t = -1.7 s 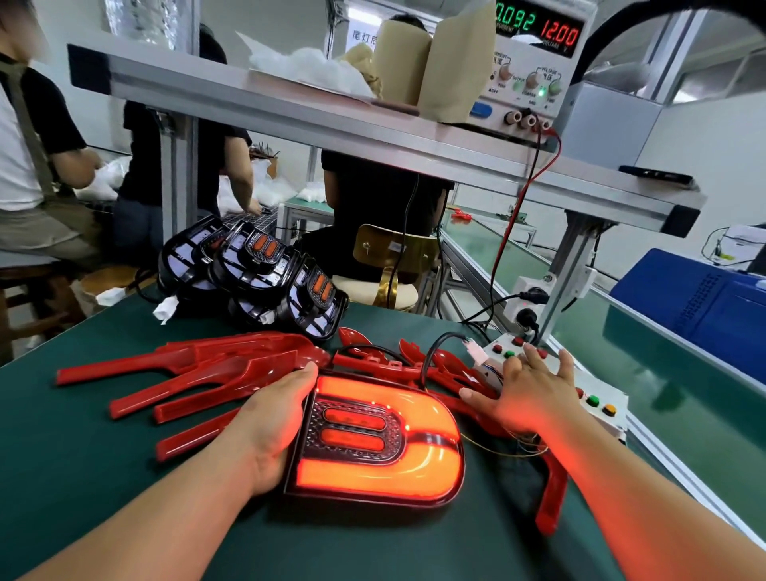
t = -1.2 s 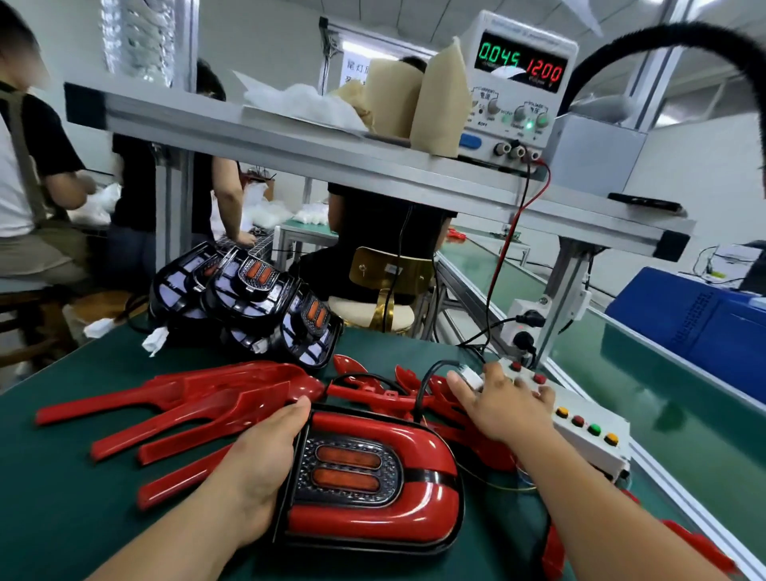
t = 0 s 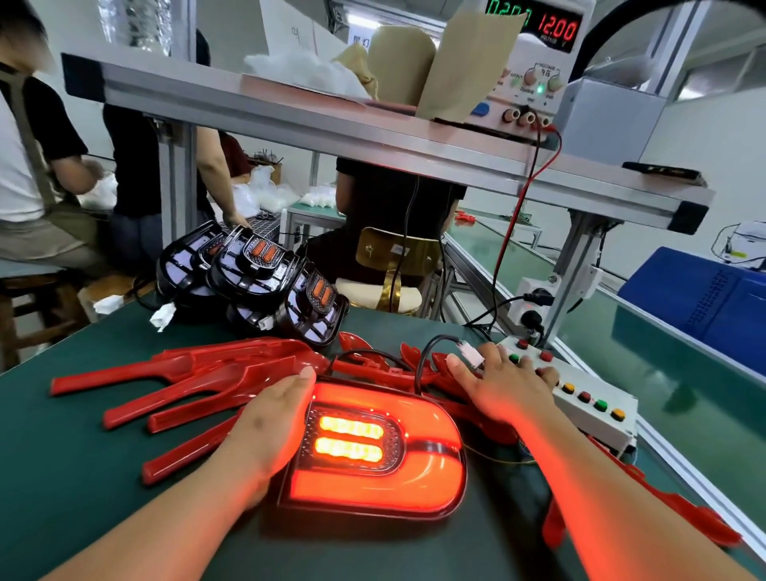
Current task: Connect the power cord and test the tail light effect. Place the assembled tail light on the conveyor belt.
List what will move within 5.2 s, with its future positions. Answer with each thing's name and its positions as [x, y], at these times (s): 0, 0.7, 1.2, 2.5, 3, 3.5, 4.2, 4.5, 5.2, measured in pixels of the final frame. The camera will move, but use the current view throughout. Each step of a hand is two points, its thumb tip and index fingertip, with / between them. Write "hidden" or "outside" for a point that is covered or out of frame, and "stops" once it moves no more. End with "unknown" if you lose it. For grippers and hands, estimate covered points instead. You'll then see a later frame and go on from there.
red and black tail light: [373, 449] [401, 460] [401, 460] [385, 450] [418, 353] [538, 157] outside outside outside
white test connector with colored wires: hidden [501, 360] [521, 362] hidden hidden [523, 414] hidden hidden hidden
left hand: [307, 359]/[328, 371] [443, 329]/[449, 301] [486, 335]/[489, 325] [286, 393]/[312, 392] [323, 283]/[340, 279] [354, 240]/[366, 208] outside outside outside
right hand: [450, 353]/[479, 350] [475, 352]/[483, 356] [486, 364]/[503, 329] [375, 403]/[379, 398] [422, 319]/[423, 331] [553, 133]/[522, 174] outside outside outside

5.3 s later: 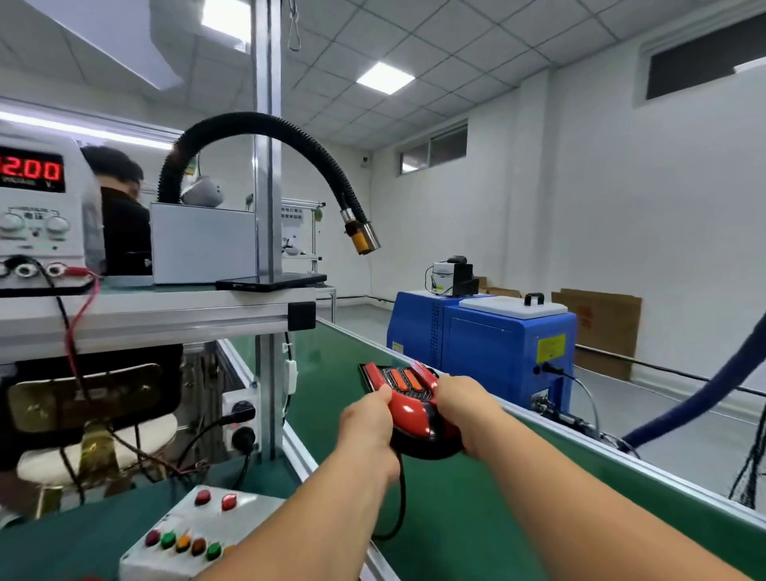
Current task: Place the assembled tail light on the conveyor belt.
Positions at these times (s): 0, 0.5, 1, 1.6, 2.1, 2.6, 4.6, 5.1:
red and black tail light: [410, 409] [399, 413] [412, 384] [582, 354] hidden hidden hidden hidden
left hand: [392, 390]/[397, 395] [381, 397]/[386, 396] [390, 374]/[402, 374] [547, 348]/[592, 335] unknown
right hand: [438, 386]/[434, 392] [423, 392]/[420, 402] [442, 357]/[440, 356] [635, 329]/[640, 312] unknown

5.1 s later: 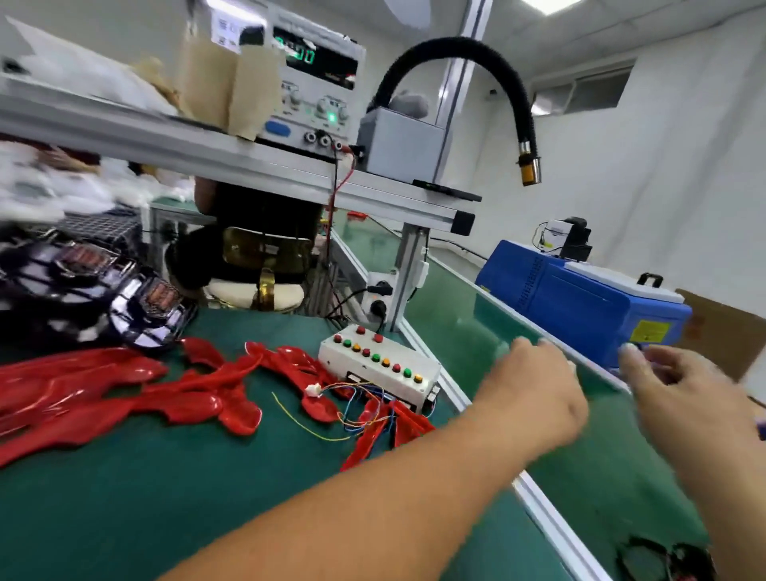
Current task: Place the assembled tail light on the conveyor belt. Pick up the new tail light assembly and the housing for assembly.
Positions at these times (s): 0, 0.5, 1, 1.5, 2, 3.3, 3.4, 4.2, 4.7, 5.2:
black tail light assembly with LED board: [150, 311] [150, 311] [150, 311] [149, 307] [200, 318] [131, 360] [130, 359] [178, 372] [187, 372] [210, 366]
curved red lens cover: [206, 381] [206, 381] [206, 381] [206, 381] hidden [282, 369] [293, 365] [184, 413] [192, 408] [216, 405]

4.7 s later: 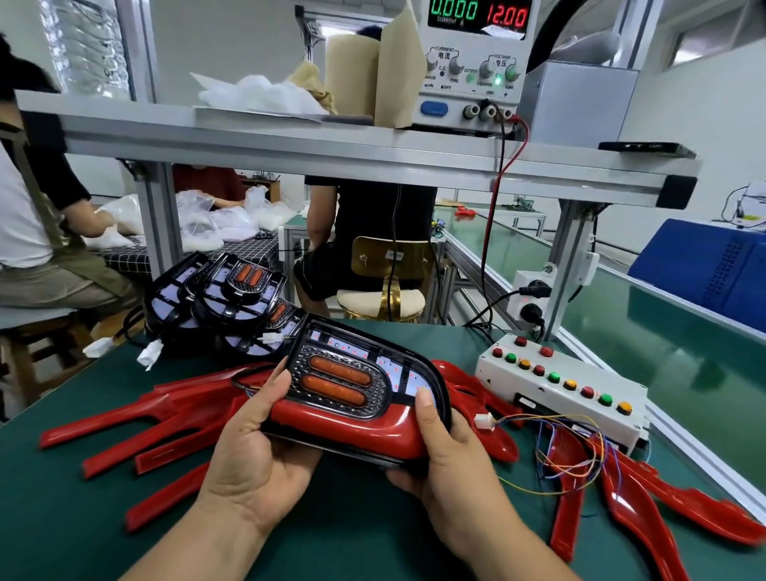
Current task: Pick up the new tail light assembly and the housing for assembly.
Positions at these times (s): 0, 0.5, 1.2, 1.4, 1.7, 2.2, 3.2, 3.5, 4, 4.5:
black tail light assembly with LED board: [357, 395] [378, 389] [385, 387] [386, 386] [388, 385] [384, 378] [422, 368] [426, 369] [416, 373] [438, 368]
curved red lens cover: [353, 430] [376, 428] [385, 433] [387, 431] [387, 427] [380, 419] [428, 404] [436, 403] [415, 409] [435, 400]
curved red lens cover: [177, 492] [177, 492] [177, 492] [177, 492] [177, 492] [177, 492] [177, 492] [177, 492] [177, 492] [247, 449]
left hand: [296, 376]/[320, 364] [332, 415]/[339, 370] [351, 427]/[344, 367] [350, 425]/[344, 365] [349, 420]/[344, 366] [313, 408]/[334, 371] [363, 402]/[383, 394] [367, 395]/[386, 401] [343, 389]/[357, 406] [257, 466]/[254, 429]
right hand: [412, 391]/[401, 394] [428, 386]/[424, 377] [419, 417]/[429, 372] [423, 407]/[433, 362] [423, 399]/[433, 360] [434, 396]/[426, 371] [405, 410]/[401, 377] [407, 407]/[409, 375] [483, 367]/[442, 363] [507, 364]/[470, 366]

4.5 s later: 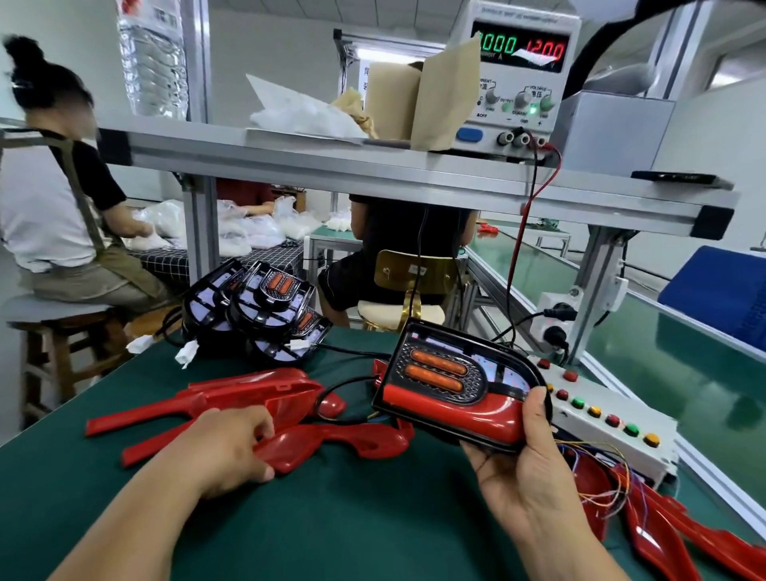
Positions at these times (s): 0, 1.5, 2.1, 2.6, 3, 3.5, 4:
black tail light assembly with LED board: [461, 386] [380, 427] [359, 408] [343, 393] [373, 419] [370, 426] [374, 433]
curved red lens cover: [457, 417] [386, 464] [371, 437] [359, 416] [388, 453] [376, 463] [383, 472]
curved red lens cover: [657, 537] [657, 537] [657, 537] [711, 579] [528, 308] [391, 368] [388, 385]
curved red lens cover: [278, 450] hidden hidden hidden [211, 439] stops
left hand: [281, 469]/[280, 432] [296, 360]/[299, 365] unknown
right hand: [532, 386]/[493, 385] [465, 394]/[419, 387] [587, 396]/[599, 422] [636, 512]/[673, 531] [566, 299]/[577, 275] [449, 360]/[436, 378] [439, 373]/[443, 391]

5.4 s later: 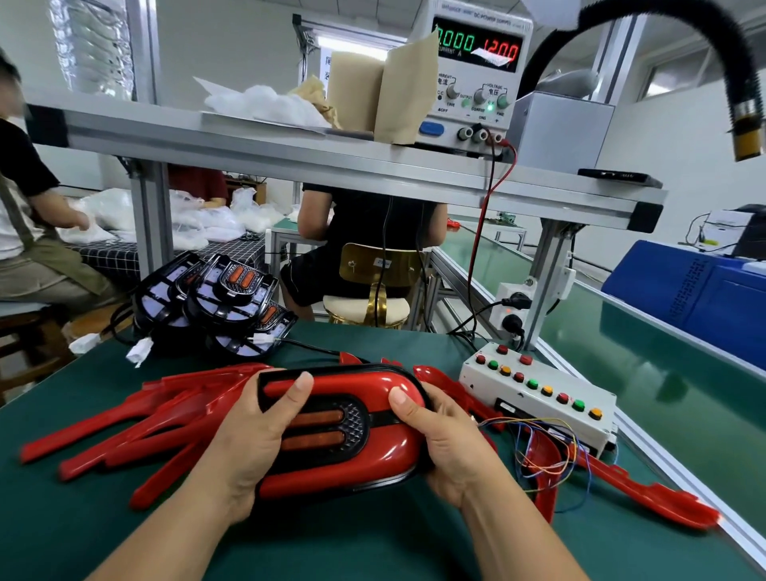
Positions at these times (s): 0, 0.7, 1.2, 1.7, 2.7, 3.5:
left hand: [312, 373]/[310, 370] [363, 378]/[337, 330] [378, 384]/[361, 366] [311, 408]/[316, 366] [303, 373]/[311, 364] [291, 371]/[315, 373]
right hand: [383, 397]/[378, 382] [386, 390]/[371, 376] [387, 398]/[370, 376] [399, 393]/[381, 386] [397, 395]/[381, 389] [419, 372]/[376, 394]

